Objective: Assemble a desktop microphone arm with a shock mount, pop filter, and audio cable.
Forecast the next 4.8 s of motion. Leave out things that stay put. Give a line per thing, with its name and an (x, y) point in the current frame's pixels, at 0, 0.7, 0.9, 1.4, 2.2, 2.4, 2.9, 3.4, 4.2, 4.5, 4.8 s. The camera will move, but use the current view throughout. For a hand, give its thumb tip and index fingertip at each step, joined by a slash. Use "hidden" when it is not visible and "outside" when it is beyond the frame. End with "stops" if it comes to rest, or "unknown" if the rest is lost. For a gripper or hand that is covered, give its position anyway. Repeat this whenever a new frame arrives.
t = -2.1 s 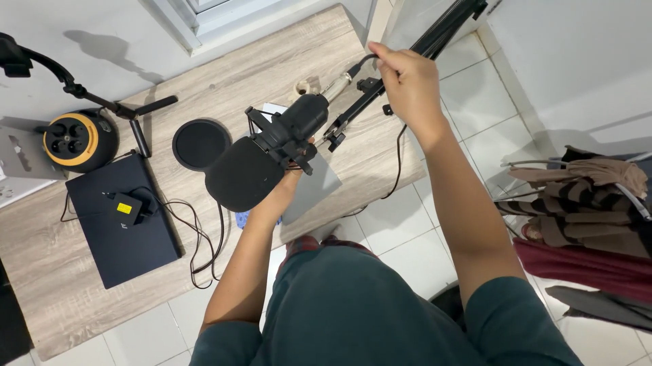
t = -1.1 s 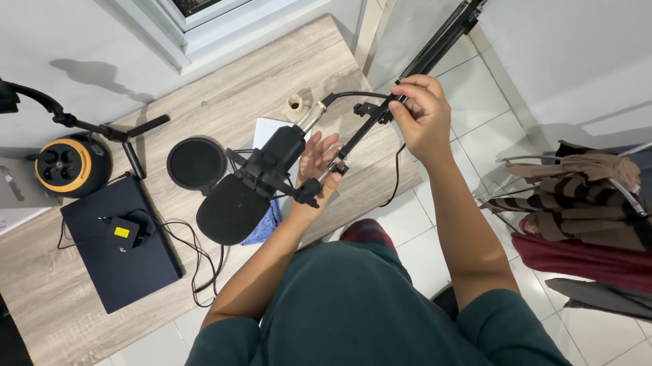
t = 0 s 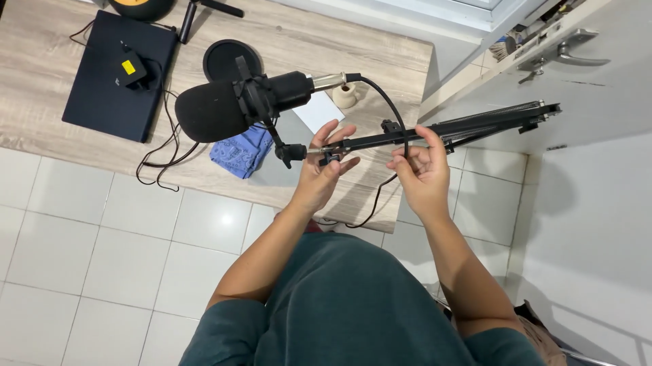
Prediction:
black microphone in shock mount: (244, 102) (250, 109) (250, 111) (245, 107) (237, 102) (234, 100) (230, 101) (239, 109) (233, 135) stops
black scissor boom arm: (443, 129) (452, 131) (451, 130) (441, 127) (435, 134) (429, 128) (422, 122) (435, 132) (439, 138) stops
black audio cable: (405, 153) (411, 159) (412, 152) (399, 142) (399, 142) (399, 142) (399, 142) (399, 142) (371, 197) (362, 197) (372, 189)
left hand: (337, 162)/(334, 122) (337, 173)/(331, 126) (320, 177)/(314, 139) (297, 164)/(296, 147) (287, 162)/(290, 148) (288, 164)/(289, 147) (310, 162)/(310, 149) (318, 172)/(320, 156) (367, 232)/(375, 223) (362, 233)/(364, 230) (321, 196)/(321, 172)
right hand: (398, 159)/(418, 128) (398, 163)/(419, 134) (405, 160)/(427, 133) (336, 172)/(344, 147) (326, 162)/(330, 138) (320, 163)/(329, 138) (315, 171)/(333, 141) (338, 180)/(352, 158) (388, 212)/(384, 209) (395, 209)/(398, 196) (439, 181)/(448, 166)

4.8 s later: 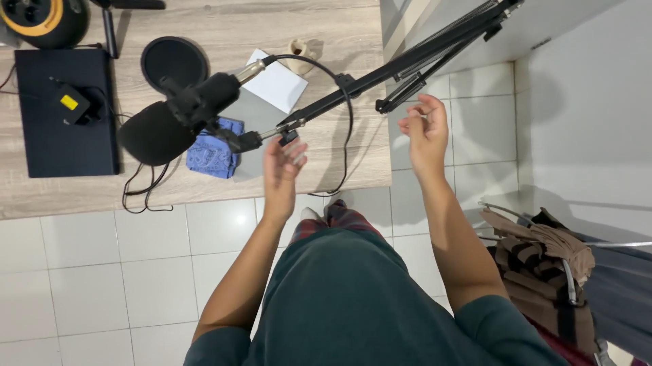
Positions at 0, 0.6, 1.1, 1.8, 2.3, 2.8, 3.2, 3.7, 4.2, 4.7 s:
black microphone in shock mount: (181, 117) (195, 96) (183, 92) (191, 131) (197, 130) (192, 131) (187, 137) (195, 139) (191, 138) (193, 130)
black scissor boom arm: (399, 64) (407, 59) (390, 49) (362, 35) (356, 27) (324, 34) (276, 59) stops
black audio cable: (347, 142) (348, 134) (353, 120) (327, 94) (324, 100) (291, 116) stops
left hand: (298, 163)/(292, 139) (253, 131)/(252, 119) (197, 110)/(159, 75) (203, 131)/(206, 124) (216, 149)/(210, 124) (213, 144)/(213, 123) (207, 150)/(213, 131) (215, 150)/(212, 136) (206, 148)/(204, 132) (231, 147)/(228, 134)
right hand: (413, 116)/(418, 99) (358, 139)/(356, 120) (346, 91)/(345, 66) (279, 13)/(275, 0) (304, 67)/(304, 47) (217, 71)/(213, 58) (205, 85)/(198, 95) (208, 93)/(209, 103) (203, 92)/(196, 95) (391, 59)/(395, 33)

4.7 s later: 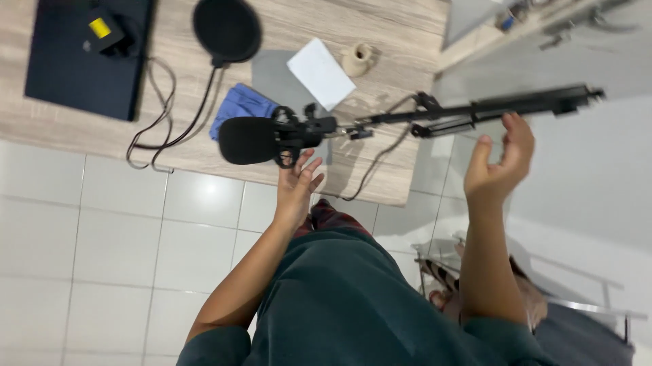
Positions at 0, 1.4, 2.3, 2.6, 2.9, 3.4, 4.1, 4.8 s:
black microphone in shock mount: (267, 138) (277, 38) outside outside outside stops
black audio cable: (382, 155) (382, 155) (382, 155) (382, 155) (367, 127) (405, 177) (477, 268) (429, 275)
left hand: (304, 170)/(294, 148) (373, 85)/(374, 79) (404, 56)/(406, 46) (381, 88)/(387, 69) (346, 183)/(351, 173) (398, 189)/(405, 195) (420, 275)/(426, 262) (375, 248)/(384, 242)
right hand: (490, 141)/(507, 122) (474, 119)/(498, 97) (485, 115)/(494, 103) (479, 98)/(488, 86) (436, 149)/(449, 139) (360, 229)/(342, 229) (444, 277)/(435, 276) (423, 259)/(423, 256)

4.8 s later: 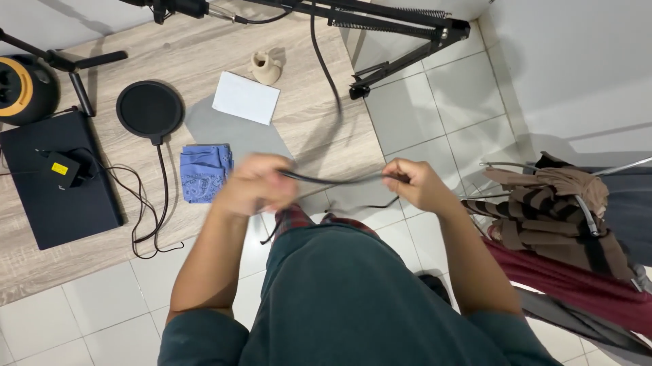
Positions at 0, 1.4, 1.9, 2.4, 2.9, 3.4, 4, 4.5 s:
black scissor boom arm: (377, 15) (377, 15) (377, 15) (377, 15) (377, 15) (347, 18) (339, 6) outside
black audio cable: (341, 181) (454, 93) (448, 107) (417, 109) (419, 98) outside outside (295, 18)
left hand: (282, 186)/(291, 177) (312, 115)/(317, 103) (378, 115)/(379, 101) (384, 124)/(391, 125) (386, 136)/(391, 134) (350, 79)/(356, 75) (383, 34)/outside (321, 37)/(316, 27)
right hand: (385, 182)/(385, 179) (491, 45)/(482, 44) (480, 77)/(464, 62) (425, 114)/(420, 101) (437, 78)/(437, 67) outside outside outside

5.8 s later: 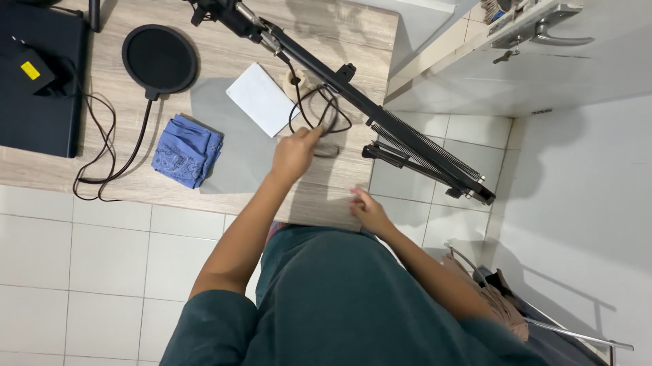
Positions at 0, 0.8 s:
black audio cable: (321, 112) (302, 149)
left hand: (315, 142)/(320, 128) (278, 186)/(277, 162)
right hand: (352, 203)/(352, 190) (316, 180)/(321, 164)

